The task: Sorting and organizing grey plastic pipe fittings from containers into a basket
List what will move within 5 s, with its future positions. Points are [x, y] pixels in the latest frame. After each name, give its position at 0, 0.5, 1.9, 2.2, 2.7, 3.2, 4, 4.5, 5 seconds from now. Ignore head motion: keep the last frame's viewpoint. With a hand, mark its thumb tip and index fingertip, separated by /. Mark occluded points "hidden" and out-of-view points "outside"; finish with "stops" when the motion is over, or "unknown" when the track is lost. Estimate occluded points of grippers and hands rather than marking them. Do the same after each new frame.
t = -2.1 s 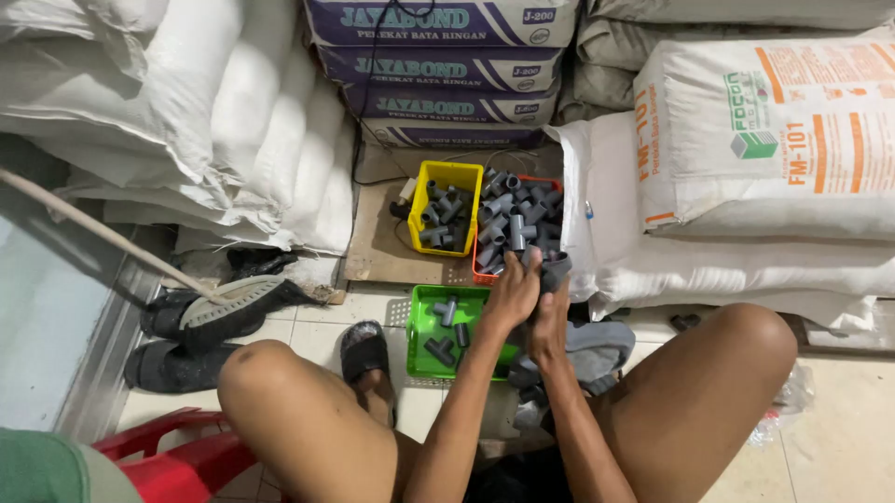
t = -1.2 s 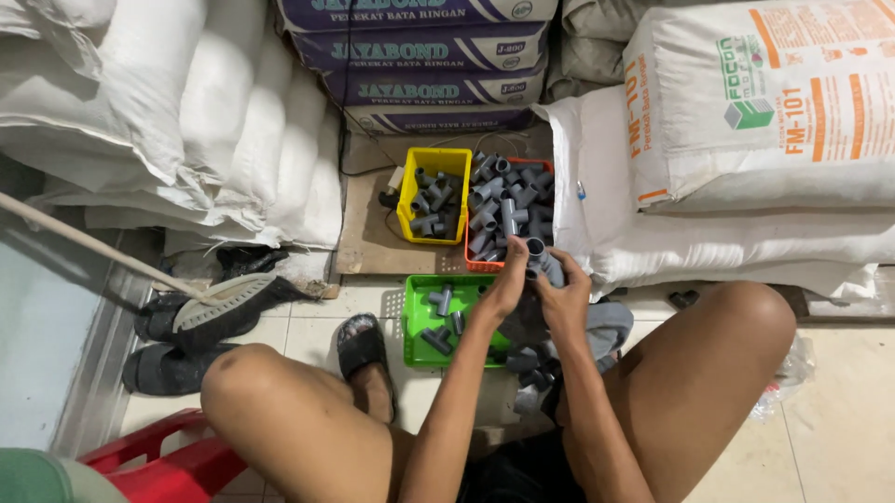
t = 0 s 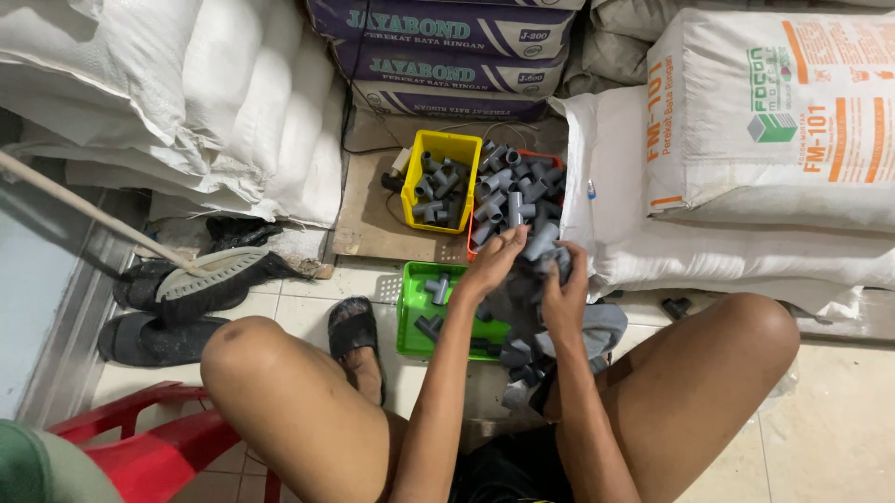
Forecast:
grey plastic tee fitting: [540, 243] [549, 253] [524, 240] [519, 248] [533, 243] [518, 262] [425, 309] stops
left hand: [524, 225]/[530, 228] [540, 265]/[543, 239] [501, 224]/[491, 236] [510, 234]/[498, 239] [516, 231]/[513, 236] [506, 248]/[491, 251] [435, 302]/[421, 296] [441, 307]/[424, 304] [474, 316]/[465, 312]
right hand: [552, 264]/[557, 242] [561, 261]/[560, 255] [525, 263]/[526, 255] [492, 291]/[509, 265] [534, 258]/[548, 278] [519, 264]/[536, 260] [490, 329]/[504, 318] [550, 263]/[559, 246] [507, 320]/[510, 312]

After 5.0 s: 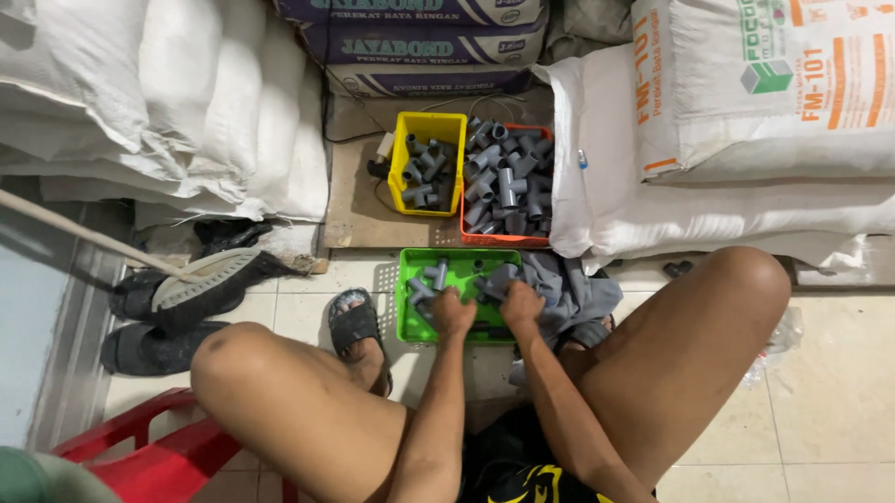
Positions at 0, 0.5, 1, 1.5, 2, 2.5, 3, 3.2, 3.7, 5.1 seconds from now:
grey cloth rag: [557, 291] [556, 277] [540, 269] [543, 264] [526, 269] [509, 280] [496, 290] [498, 292] [501, 284] [488, 274]
grey plastic tee fitting: [508, 186] [508, 186] [508, 186] [510, 178] [503, 230] [492, 250] [488, 253] [483, 254] [485, 255] [463, 220]
left hand: [471, 298]/[461, 294] [512, 241]/[505, 228] [513, 199]/[508, 182] [510, 196]/[494, 194] [506, 255]/[493, 244] [496, 268]/[482, 259] [475, 227]/[478, 234] [475, 250]/[488, 246] [465, 259]/[476, 254] [454, 217]/[438, 208]
right hand: [505, 299]/[507, 291] [597, 249]/[591, 256] [573, 243]/[565, 254] [580, 242]/[568, 249] [539, 229]/[529, 227] [494, 253]/[519, 224] [492, 248]/[503, 252] [482, 255]/[491, 262] [492, 237]/[511, 242] [461, 264]/[473, 236]

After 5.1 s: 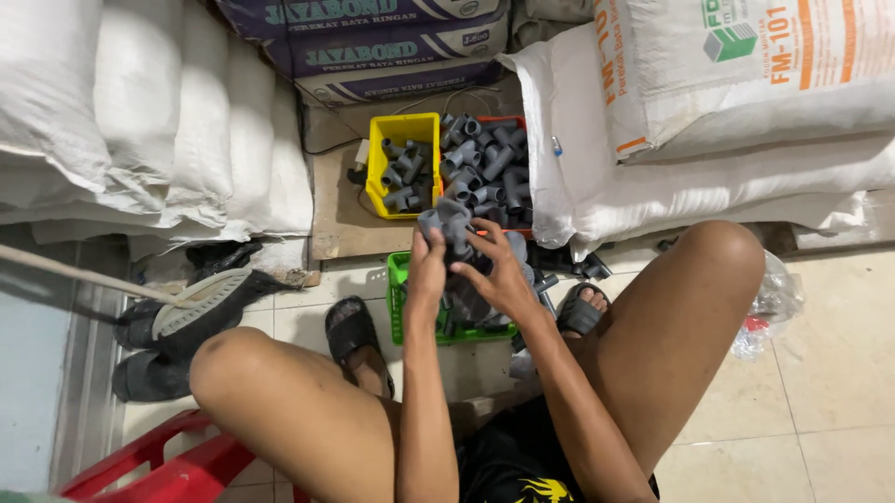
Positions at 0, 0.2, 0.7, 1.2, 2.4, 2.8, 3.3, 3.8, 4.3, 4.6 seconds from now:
grey cloth rag: [478, 272] [482, 282] [476, 248] [502, 313] [493, 297] [487, 297] [492, 294] [501, 302] [509, 304] [497, 302]
grey plastic tee fitting: [438, 225] [442, 234] [434, 229] [491, 243] [486, 242] [478, 239] [475, 224] [489, 228] [503, 244] [480, 226]
left hand: [439, 220]/[425, 212] [447, 226]/[425, 217] [448, 226]/[434, 206] [490, 244]/[494, 227] [487, 268]/[491, 221] [472, 239]/[477, 234] [462, 218]/[459, 214] [481, 240]/[477, 220] [498, 245]/[510, 221] [472, 229]/[464, 197]
right hand: [451, 265]/[460, 236] [473, 250]/[469, 246] [467, 249]/[454, 235] [501, 226]/[493, 246] [507, 231]/[495, 228] [490, 235]/[485, 236] [487, 241]/[489, 223] [503, 228]/[499, 224] [527, 223]/[513, 231] [488, 242]/[494, 219]

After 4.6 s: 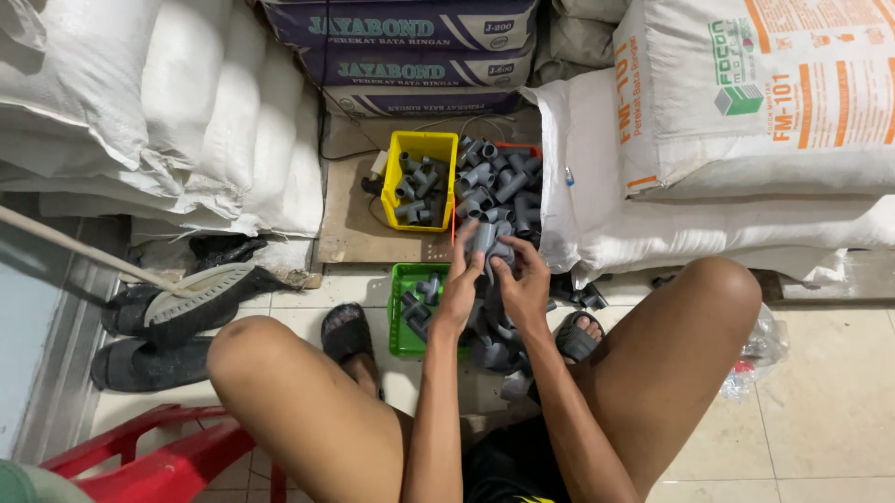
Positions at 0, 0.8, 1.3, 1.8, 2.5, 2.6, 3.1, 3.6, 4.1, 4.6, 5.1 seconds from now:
grey cloth rag: [495, 319] [491, 323] [491, 302] [492, 326] [484, 326] [479, 325] [480, 308] [494, 302] [493, 296] [474, 321] [483, 325]
grey plastic tee fitting: [487, 243] [467, 266] [479, 252] [485, 275] [465, 264] [457, 264] [462, 253] [486, 261] [461, 255] [460, 262] [464, 256]
left hand: [481, 244]/[475, 214] [449, 246]/[471, 252] [475, 281]/[465, 224] [486, 251]/[493, 230] [444, 245]/[460, 240] [432, 245]/[445, 243] [452, 246]/[443, 243] [468, 257]/[469, 239] [458, 247]/[460, 248] [459, 242]/[466, 255] [471, 243]/[463, 244]
right hand: [491, 259]/[500, 238] [467, 287]/[477, 278] [494, 257]/[498, 250] [498, 252]/[493, 259] [471, 273]/[471, 256] [472, 282]/[467, 255] [495, 272]/[472, 239] [511, 252]/[515, 245] [522, 250]/[519, 237] [480, 263]/[483, 259] [486, 263]/[489, 255]

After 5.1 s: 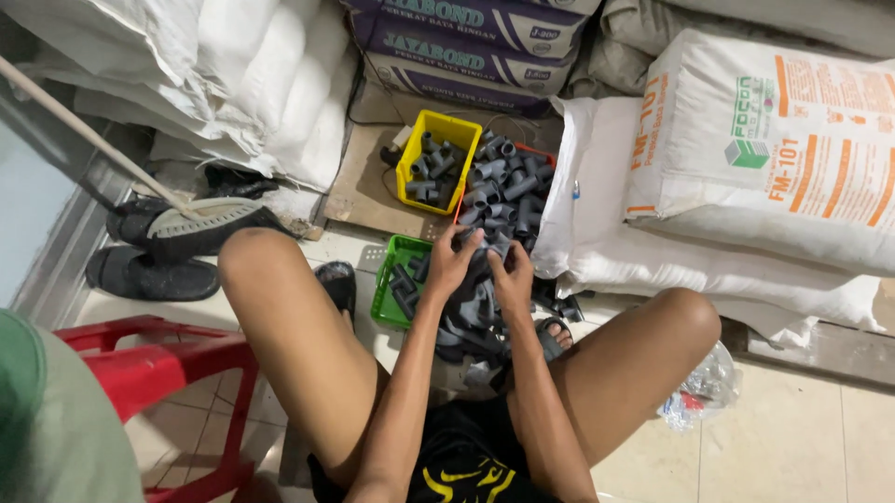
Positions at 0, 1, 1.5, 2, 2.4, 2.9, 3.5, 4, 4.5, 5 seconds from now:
grey plastic tee fitting: [473, 242] [480, 248] [473, 252] [458, 250] [459, 256] [464, 250] [478, 257] stops
left hand: [483, 230]/[474, 231] [471, 239]/[471, 221] [460, 237]/[461, 230] [442, 236]/[448, 241] [438, 231]/[449, 236] [450, 233]/[461, 230] [455, 244]/[471, 244] [465, 250]/[461, 244] [461, 230]/[470, 225] [466, 245]/[467, 234]
right hand: [491, 253]/[495, 247] [506, 240]/[489, 253] [489, 244]/[481, 256] [477, 253]/[462, 246] [476, 269]/[475, 259] [473, 269]/[465, 254] [477, 251]/[476, 258] [479, 248]/[478, 252] [491, 245]/[491, 245] [471, 247]/[480, 252]

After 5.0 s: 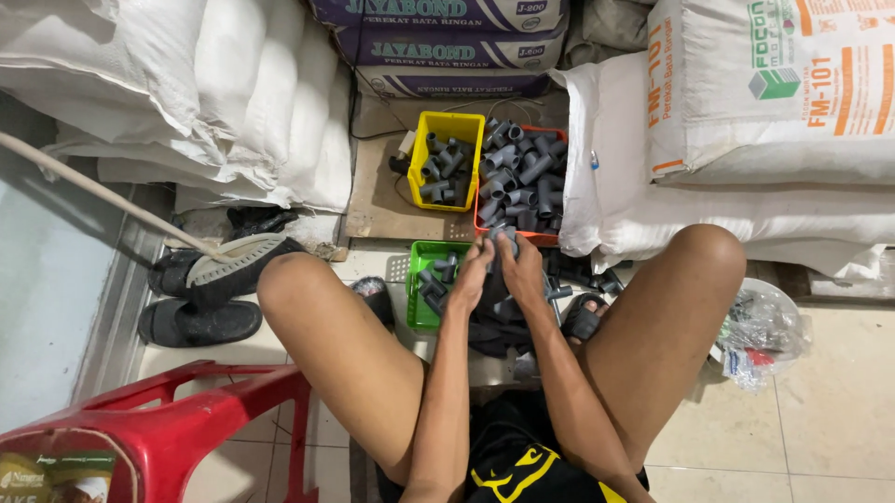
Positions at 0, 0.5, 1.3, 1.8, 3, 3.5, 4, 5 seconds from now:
grey cloth rag: [498, 307] [504, 304] [519, 307] [516, 308] [508, 308] [506, 308] [507, 310] [588, 266]
grey plastic tee fitting: [501, 242] [499, 238] [506, 242] [488, 236] [483, 236] [495, 245] [507, 247] [450, 270]
left hand: [491, 236]/[490, 225] [492, 239]/[501, 218] [488, 236]/[501, 220] [475, 234]/[485, 234] [494, 227]/[473, 225] [483, 231]/[493, 234] [497, 234]/[502, 235] [463, 275]/[449, 275]
right hand: [496, 237]/[506, 241] [505, 241]/[512, 228] [523, 264]/[518, 242] [490, 251]/[496, 239] [494, 259]/[511, 252] [504, 237]/[505, 245] [499, 246]/[504, 232] [709, 211]/[681, 221]

